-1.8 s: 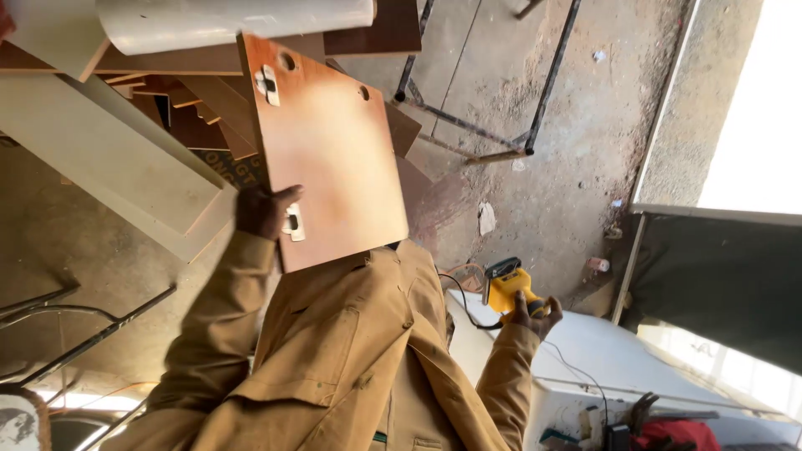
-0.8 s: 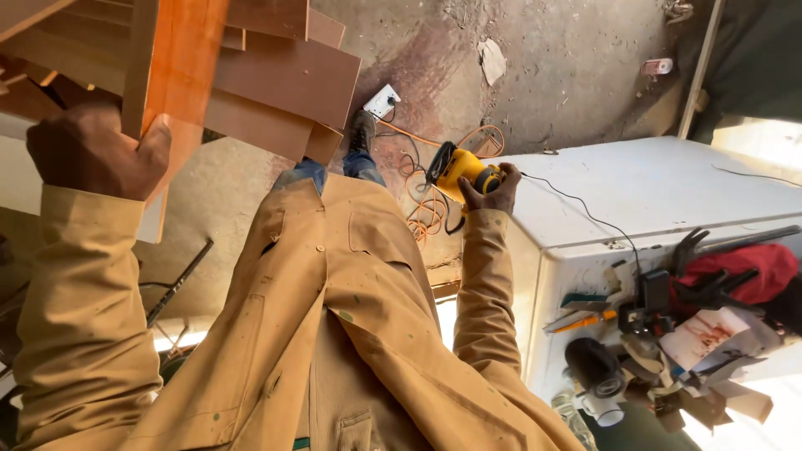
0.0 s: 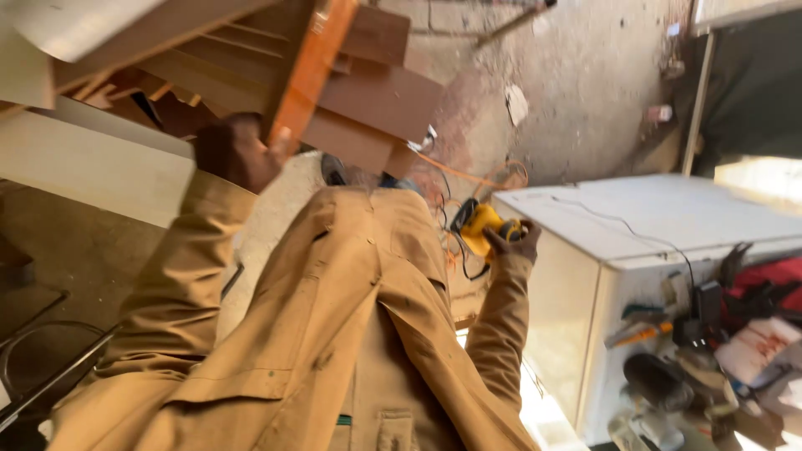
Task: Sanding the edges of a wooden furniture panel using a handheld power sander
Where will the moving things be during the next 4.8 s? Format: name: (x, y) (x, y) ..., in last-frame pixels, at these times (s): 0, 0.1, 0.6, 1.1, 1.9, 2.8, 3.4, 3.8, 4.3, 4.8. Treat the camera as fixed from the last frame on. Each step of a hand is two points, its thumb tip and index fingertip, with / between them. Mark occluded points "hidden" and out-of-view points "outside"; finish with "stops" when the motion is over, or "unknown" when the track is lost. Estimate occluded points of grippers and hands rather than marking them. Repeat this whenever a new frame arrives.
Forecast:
glossy brown wooden panel: (313, 65) (313, 54) (322, 37) (344, 34) (293, 7) (288, 19) outside outside (318, 1) outside
yellow and black power sander: (484, 228) (480, 232) (477, 223) (520, 139) (469, 3) outside outside outside outside outside
left hand: (289, 133)/(255, 142) (295, 134)/(262, 139) (298, 130)/(268, 145) (310, 147)/(279, 134) (268, 97)/(238, 57) (296, 91)/(287, 64) (288, 58)/(276, 33) (273, 65)/(265, 43) (281, 77)/(274, 49) (304, 26)/(299, 7)
right hand: (479, 230)/(517, 221) (478, 233)/(513, 226) (476, 232)/(508, 219) (523, 137)/(561, 120) outside outside outside outside outside outside

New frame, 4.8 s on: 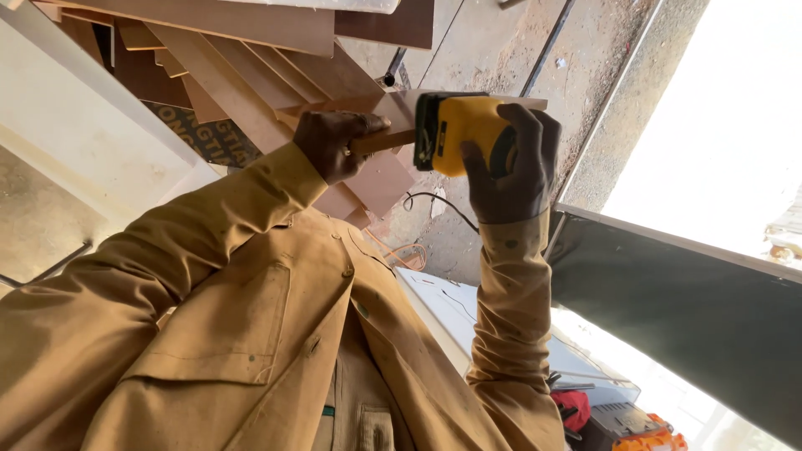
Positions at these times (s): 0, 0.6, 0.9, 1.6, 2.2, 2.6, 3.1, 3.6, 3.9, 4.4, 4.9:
glossy brown wooden panel: (401, 115) (392, 113) (399, 116) (388, 116) (369, 112) (373, 111) (382, 110) (374, 111) (373, 109) (387, 113) (411, 121)
yellow and black power sander: (466, 134) (453, 135) (466, 132) (450, 129) (428, 134) (434, 125) (449, 118) (435, 126) (434, 129) (451, 132) (491, 125)
left hand: (382, 137)/(387, 126) (375, 143)/(395, 125) (367, 145)/(393, 131) (375, 152)/(392, 143) (374, 143)/(377, 153) (381, 149)/(382, 158) (391, 143)/(382, 157) (386, 149)/(378, 158) (388, 147)/(381, 154) (382, 154)/(399, 124) (373, 160)/(398, 132)
right hand: (465, 144)/(503, 109) (452, 144)/(487, 108) (468, 139)/(502, 101) (450, 136)/(486, 96) (427, 142)/(462, 106) (438, 132)/(475, 99) (454, 128)/(494, 96) (446, 133)/(486, 104) (446, 137)/(487, 109) (461, 143)/(496, 114) (498, 130)/(533, 106)

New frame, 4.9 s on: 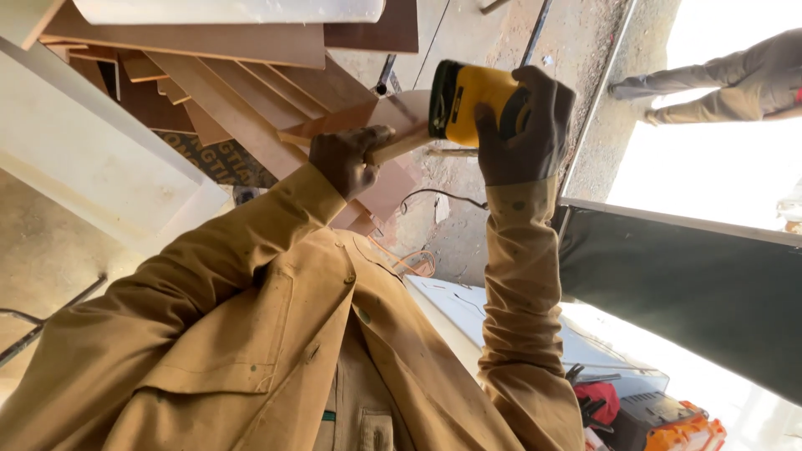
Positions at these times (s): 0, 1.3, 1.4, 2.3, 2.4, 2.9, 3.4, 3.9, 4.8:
glossy brown wooden panel: (403, 119) (375, 133) (369, 132) (363, 134) (349, 139) (352, 147) (378, 98) (353, 86) (396, 118)
yellow and black power sander: (477, 105) (441, 105) (432, 113) (418, 115) (404, 125) (406, 130) (494, 151) (470, 191) (468, 196)
left hand: (370, 161)/(392, 130) (344, 168)/(356, 145) (347, 170)/(357, 144) (350, 177)/(363, 148) (343, 169)/(363, 145) (355, 155)/(353, 137) (318, 149)/(319, 140) (315, 143)/(295, 132) (320, 144)/(335, 123)
right hand: (486, 110)/(515, 81) (445, 111)/(474, 76) (440, 120)/(469, 85) (427, 122)/(451, 81) (415, 132)/(435, 89) (415, 135)/(433, 90) (505, 154)/(546, 135) (495, 191)/(528, 177) (482, 195)/(518, 180)

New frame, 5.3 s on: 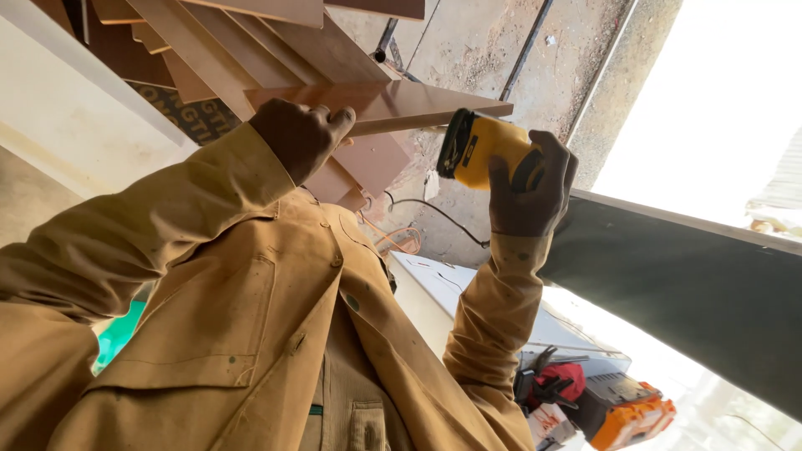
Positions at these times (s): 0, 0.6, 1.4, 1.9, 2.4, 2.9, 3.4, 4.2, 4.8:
glossy brown wooden panel: (388, 106) (378, 100) (373, 91) (364, 88) (361, 90) (362, 89) (369, 87) (364, 81) (368, 75)
yellow and black power sander: (486, 152) (471, 122) (443, 108) (412, 109) (419, 101) (424, 92) (456, 89) (418, 83) (437, 70)
left hand: (343, 141)/(348, 113) (340, 132)/(344, 114) (337, 120)/(347, 107) (337, 123)/(344, 114) (336, 134)/(343, 124) (335, 127)/(340, 124) (340, 121)/(337, 114) (362, 127)/(343, 114) (366, 115)/(326, 93)
right hand: (491, 157)/(534, 135) (472, 129)/(506, 98) (445, 115)/(479, 85) (412, 120)/(442, 86) (421, 105)/(450, 70) (423, 102)/(451, 62) (454, 92)/(489, 59) (426, 87)/(449, 55) (438, 65)/(475, 35)

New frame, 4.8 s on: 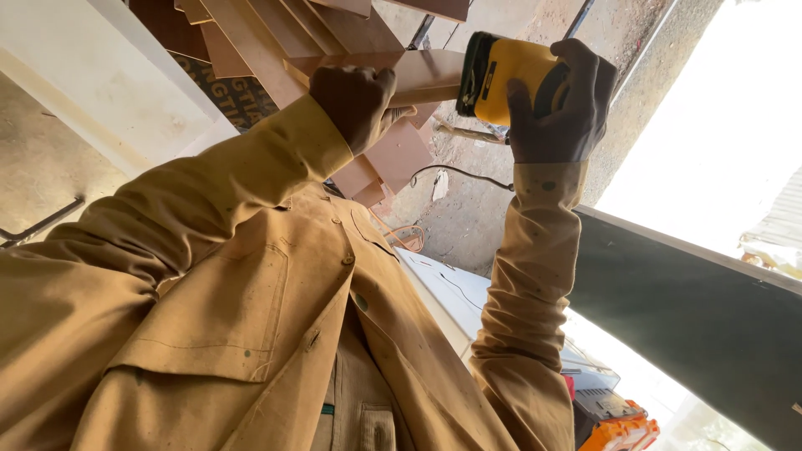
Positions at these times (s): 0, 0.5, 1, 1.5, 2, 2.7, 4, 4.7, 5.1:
glossy brown wooden panel: (421, 75) (409, 72) (385, 70) (390, 60) (376, 75) (395, 61) (371, 54) (419, 51) (425, 59)
yellow and black power sander: (509, 81) (480, 70) (448, 54) (452, 44) (428, 42) (450, 32) (412, 25) (492, 29) (511, 38)
left hand: (413, 114)/(377, 89) (388, 100)/(377, 77) (390, 82)/(388, 57) (389, 79)/(386, 53) (391, 84)/(388, 58) (392, 93)/(394, 67) (389, 63)/(382, 37) (391, 81)/(389, 55) (390, 89)/(392, 72)
right hand: (511, 78)/(552, 52) (478, 75)/(520, 36) (450, 65)/(483, 13) (455, 50)/(486, 5) (434, 53)/outside (454, 35)/outside (418, 30)/outside (498, 31)/outside (515, 41)/outside

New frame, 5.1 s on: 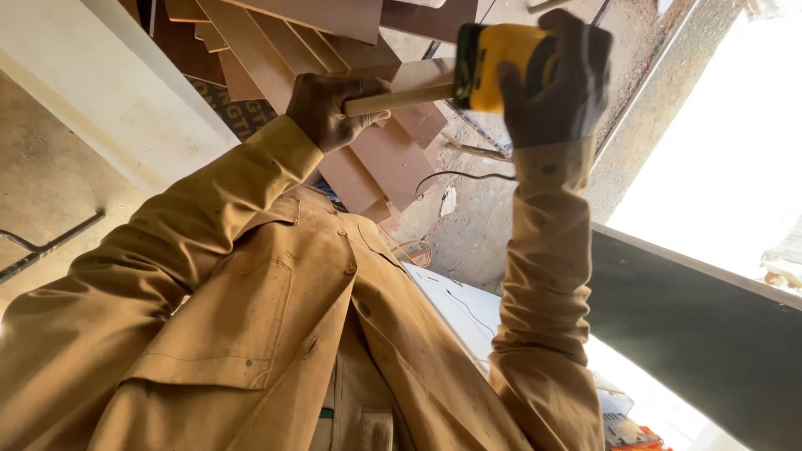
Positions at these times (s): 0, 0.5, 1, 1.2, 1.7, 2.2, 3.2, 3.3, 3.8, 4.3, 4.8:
glossy brown wooden panel: (424, 85) (443, 89) (459, 58) (470, 61) (498, 49) (479, 88) (469, 71) (470, 72) (471, 73) (461, 79) (459, 79)
yellow and black power sander: (503, 68) (555, 87) (527, 207) (512, 220) (498, 219) (517, 206) (552, 73) (558, 73) (558, 63) (530, 46) (526, 48)
left hand: (390, 113)/(392, 98) (391, 114)/(389, 90) (375, 82)/(400, 66) (370, 84)/(422, 59) (434, 66)/(492, 25) (435, 98)/(466, 69) (417, 59)/(415, 64) (439, 78)/(418, 66) (423, 61)/(422, 65) (426, 72)/(417, 77) (424, 66)/(421, 66)
right hand: (507, 70)/(542, 29) (564, 91)/(598, 64) (539, 211)/(567, 208) (525, 224)/(547, 223) (509, 224)/(532, 219) (524, 211)/(558, 206) (565, 75)/(595, 34) (569, 72)/(599, 33) (568, 62)/(602, 20) (541, 46)/(575, 3) (537, 45)/outside

